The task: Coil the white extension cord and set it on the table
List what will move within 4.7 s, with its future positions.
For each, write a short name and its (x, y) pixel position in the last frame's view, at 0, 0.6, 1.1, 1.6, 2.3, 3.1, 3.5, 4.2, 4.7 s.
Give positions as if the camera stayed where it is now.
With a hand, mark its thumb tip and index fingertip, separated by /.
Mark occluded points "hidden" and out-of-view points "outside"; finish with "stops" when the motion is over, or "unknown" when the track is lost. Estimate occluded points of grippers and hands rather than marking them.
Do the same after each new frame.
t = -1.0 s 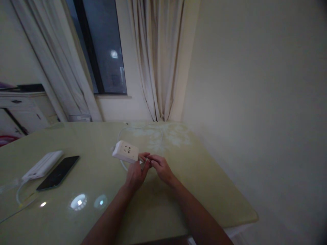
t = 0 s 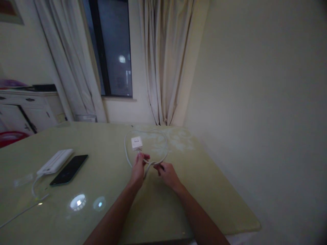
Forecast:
white extension cord: (145, 150) hidden hidden (152, 140) (157, 144) (160, 146) stops

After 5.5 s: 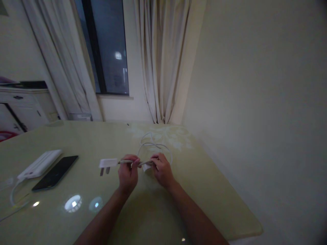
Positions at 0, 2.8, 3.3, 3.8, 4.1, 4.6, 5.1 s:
white extension cord: (147, 152) (130, 203) (148, 146) (152, 147) (150, 149) (147, 149) (143, 151)
right hand: (152, 163)/(147, 162) outside (191, 127)/(188, 132) unknown

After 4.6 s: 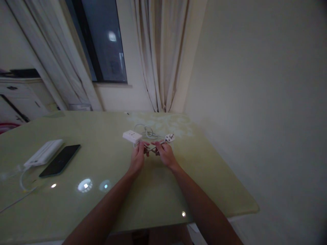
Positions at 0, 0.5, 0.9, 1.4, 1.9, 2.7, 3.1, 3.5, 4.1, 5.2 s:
white extension cord: (148, 137) (144, 139) (141, 139) (143, 139) (148, 139) (145, 195) (153, 133) (151, 134) (153, 140) (154, 143)
left hand: (144, 142)/(149, 146) (155, 151)/(152, 149) (146, 147)/(143, 145) (137, 137)/(136, 139) (143, 140)/(146, 145) (84, 136)/(81, 140) (116, 125)/(113, 124) (148, 145)/(150, 146) (150, 154)/(155, 144) (145, 144)/(151, 146)
right hand: (156, 141)/(154, 150) (158, 140)/(161, 143) (151, 151)/(149, 149) (153, 148)/(157, 150) (151, 149)/(151, 156) (231, 208)/(229, 212) (185, 126)/(180, 130) (157, 142)/(154, 144) (151, 152)/(148, 153) (152, 153)/(153, 153)

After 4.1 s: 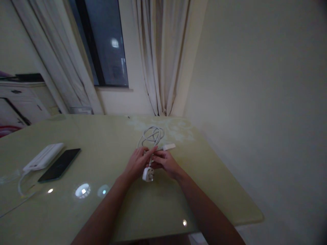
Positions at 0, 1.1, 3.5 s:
white extension cord: (153, 144) (155, 147) (145, 148)
left hand: (150, 159)/(155, 148) (146, 149)/(152, 151) (138, 147)/(138, 145)
right hand: (151, 156)/(148, 157) (152, 158)/(153, 158) (156, 154)/(155, 146)

